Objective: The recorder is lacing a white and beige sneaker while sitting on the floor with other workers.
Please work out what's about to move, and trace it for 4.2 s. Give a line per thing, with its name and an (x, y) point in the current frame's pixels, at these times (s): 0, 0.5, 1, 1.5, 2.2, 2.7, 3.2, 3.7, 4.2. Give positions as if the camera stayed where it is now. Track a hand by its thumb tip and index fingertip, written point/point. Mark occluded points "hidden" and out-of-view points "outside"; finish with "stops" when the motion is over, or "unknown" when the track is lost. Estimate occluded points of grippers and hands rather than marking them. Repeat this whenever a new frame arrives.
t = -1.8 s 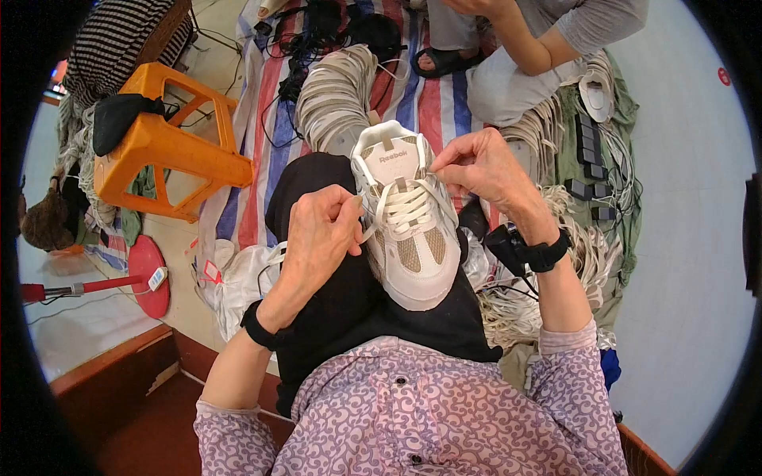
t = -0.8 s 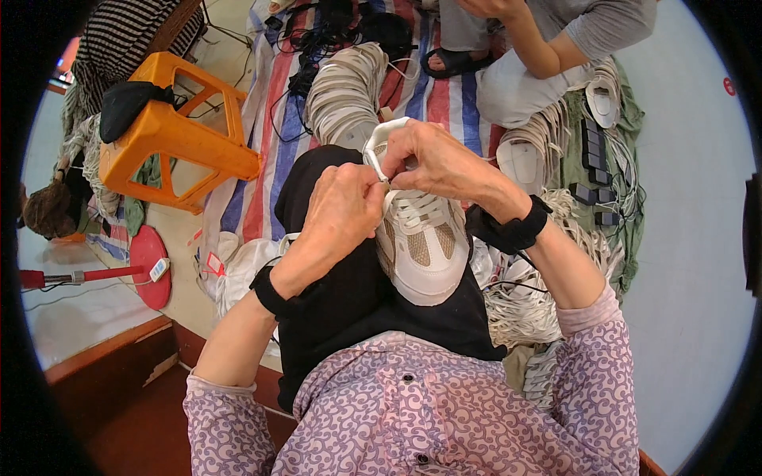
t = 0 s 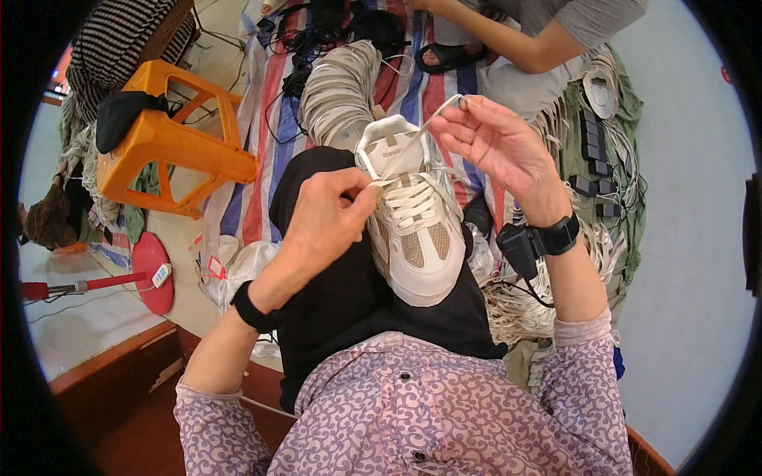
white shoelace: (405, 188) (413, 181) (418, 186) (415, 205) (404, 183) (401, 178) (396, 178) (387, 179) (410, 247)
left hand: (374, 198)/(370, 197) (361, 191)/(363, 198) (395, 164)/(405, 157) (412, 165)/(418, 150) (351, 146)/(352, 145) (218, 155)/(220, 155) (92, 230)/(94, 229) unknown
right hand: (477, 101)/(466, 105) (591, 57)/(580, 54) (471, 144)/(468, 143) (433, 179)/(434, 180) (436, 179)/(442, 174) (444, 172)/(453, 183) (448, 152)/(444, 159) (428, 168)/(414, 145) (523, 149)/(505, 128)

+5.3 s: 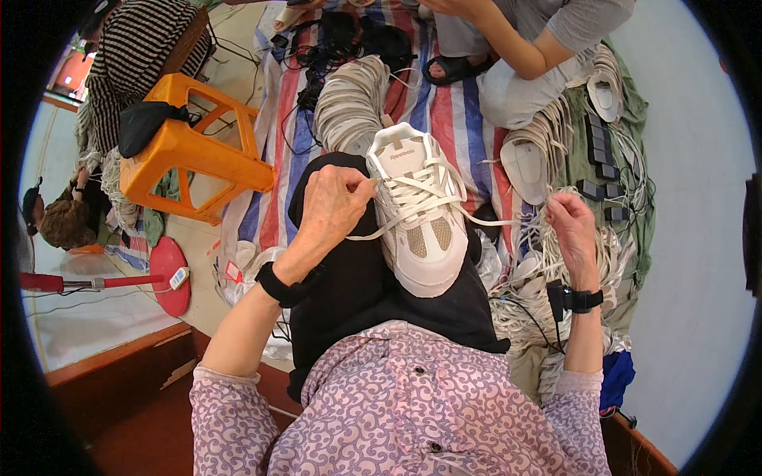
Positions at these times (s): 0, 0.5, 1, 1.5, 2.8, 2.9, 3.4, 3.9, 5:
left hand: (368, 181)/(364, 190) (373, 177)/(361, 180) (372, 181)/(364, 185) (372, 179)/(363, 183) (374, 175)/(369, 181) (372, 177)/(366, 182) (365, 189)/(371, 179) (339, 215)/(347, 220) (401, 165)/(408, 159)
right hand: (553, 202)/(551, 198) (457, 166)/(453, 161) (446, 171)/(442, 168) (444, 162)/(440, 160) (396, 176)/(392, 170) (396, 180)/(389, 173) (515, 66)/(520, 66) (550, 106)/(540, 102) (438, 166)/(436, 163)

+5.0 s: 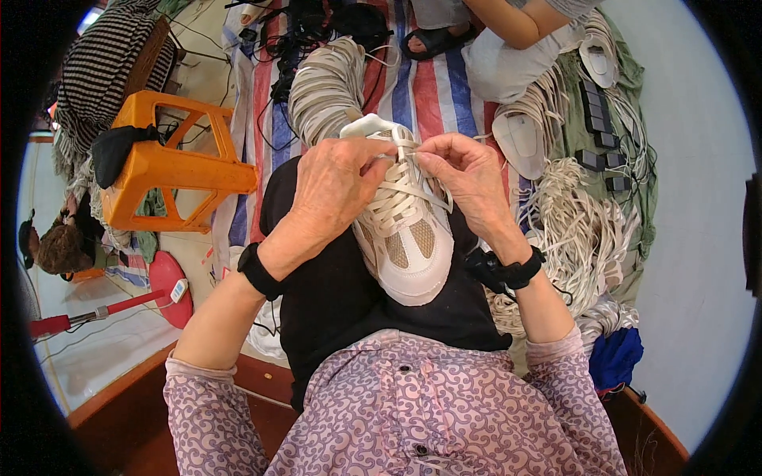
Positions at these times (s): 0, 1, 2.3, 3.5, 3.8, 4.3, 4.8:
laced white and beige sneaker upper: (401, 217) (394, 212) (389, 214) (383, 213) (394, 211) (388, 216) (381, 222)
white shoelace: (394, 196) (381, 193) (384, 181) (367, 187) (365, 190) (352, 202) (347, 208)
left hand: (378, 162)/(385, 153) (347, 127)/(345, 126) (154, 211)/(157, 212) (104, 120)/(118, 92) (97, 110)/(118, 63) (85, 219)/(94, 171) (96, 207)/(115, 173)
right hand: (420, 159)/(418, 154) (404, 184)/(399, 174) (419, 138)/(413, 133) (403, 154)/(396, 153) (403, 153)/(395, 144) (401, 156)/(393, 148) (379, 175)/(372, 166)

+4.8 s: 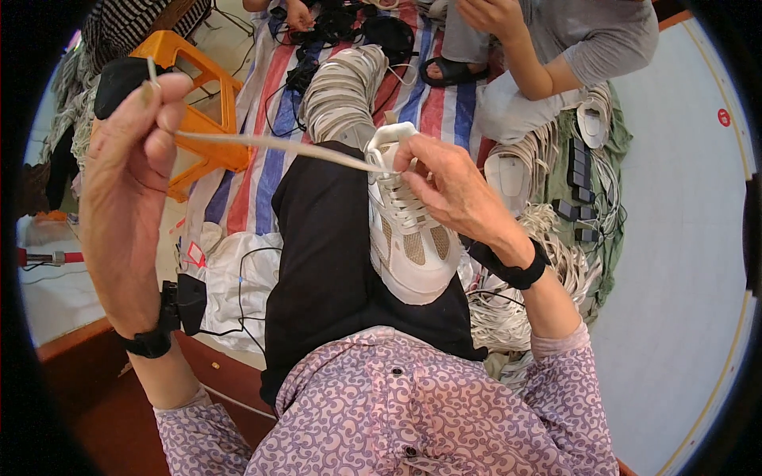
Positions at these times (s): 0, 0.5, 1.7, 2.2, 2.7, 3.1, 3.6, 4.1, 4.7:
white shoelace: (400, 193) (413, 191) (411, 194) (410, 193) (407, 203) (412, 181) stops
left hand: (128, 101)/(163, 76) (358, 168)/(357, 188) (365, 173)/(354, 183) (362, 171)/(354, 179) (372, 166)/(363, 177) (380, 163)/(376, 151) (382, 165)/(369, 169) (393, 166)/(385, 176) (376, 170)/(375, 169)
right hand: (410, 177)/(408, 166) (560, 208)/(564, 201) (450, 156)/(450, 162) (440, 159)/(443, 164) (395, 171)/(390, 164) (479, 105)/(485, 115) (523, 103)/(514, 103) (528, 99)/(522, 100) (537, 90)/(530, 88)

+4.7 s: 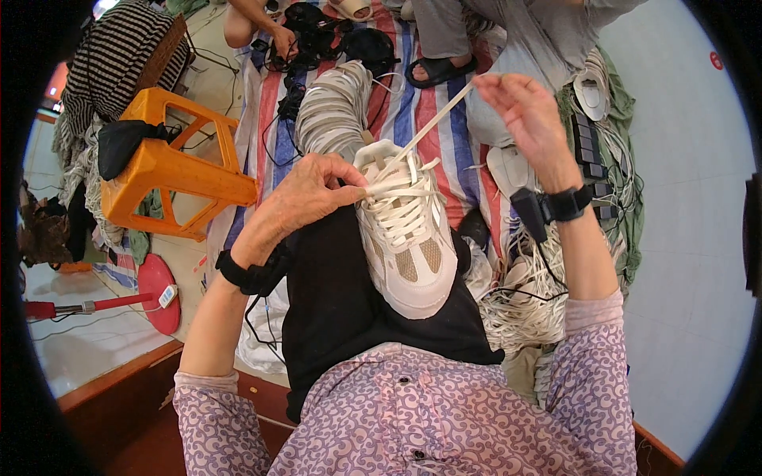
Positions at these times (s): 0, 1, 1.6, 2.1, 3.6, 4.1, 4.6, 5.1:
laced white and beige sneaker upper: (404, 232) (403, 235) (401, 231) (401, 232) (400, 231) (366, 206) (364, 215) (372, 210)
white shoelace: (398, 200) (393, 215) (392, 202) (389, 204) (385, 202) (339, 176) (337, 197) (338, 210)
left hand: (360, 194)/(360, 192) (402, 171)/(401, 171) (281, 158)/(277, 160) (193, 243)/(192, 248) (339, 150)/(343, 138) (344, 147)/(355, 145) (350, 143)/(357, 141) (347, 129)/(362, 120)
right hand: (510, 76)/(502, 75) (412, 196)/(413, 188) (417, 163)/(417, 161) (407, 171)/(404, 172) (451, 228)/(444, 203) (448, 247)/(451, 214) (450, 250)/(452, 215) (457, 233)/(452, 212)

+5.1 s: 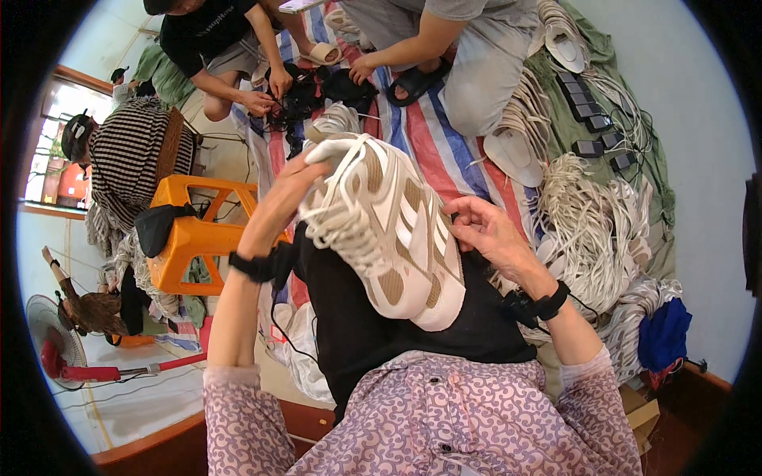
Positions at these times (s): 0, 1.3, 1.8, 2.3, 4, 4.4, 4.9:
laced white and beige sneaker upper: (369, 226) (311, 247) (358, 277) (411, 309) (401, 307) hidden hidden
white shoelace: (341, 232) (309, 291) (346, 289) (355, 293) hidden hidden hidden
unlaced white and beige sneaker upper: (436, 256) (517, 183) (532, 184) (405, 218) (415, 243) (392, 241) (395, 238)
left hand: (327, 167)/(341, 155) (201, 226)/(225, 199) (307, 217)/(319, 203) (357, 170)/(378, 166) (367, 212)/(367, 186) (340, 206)/(343, 186) (301, 241)/(305, 228)
right hand: (452, 227)/(445, 209) (510, 111)/(502, 101) (557, 120)/(548, 104) (408, 107)/(393, 101) (409, 166)/(401, 171) (404, 179)/(401, 182) (568, 238)/(568, 243)

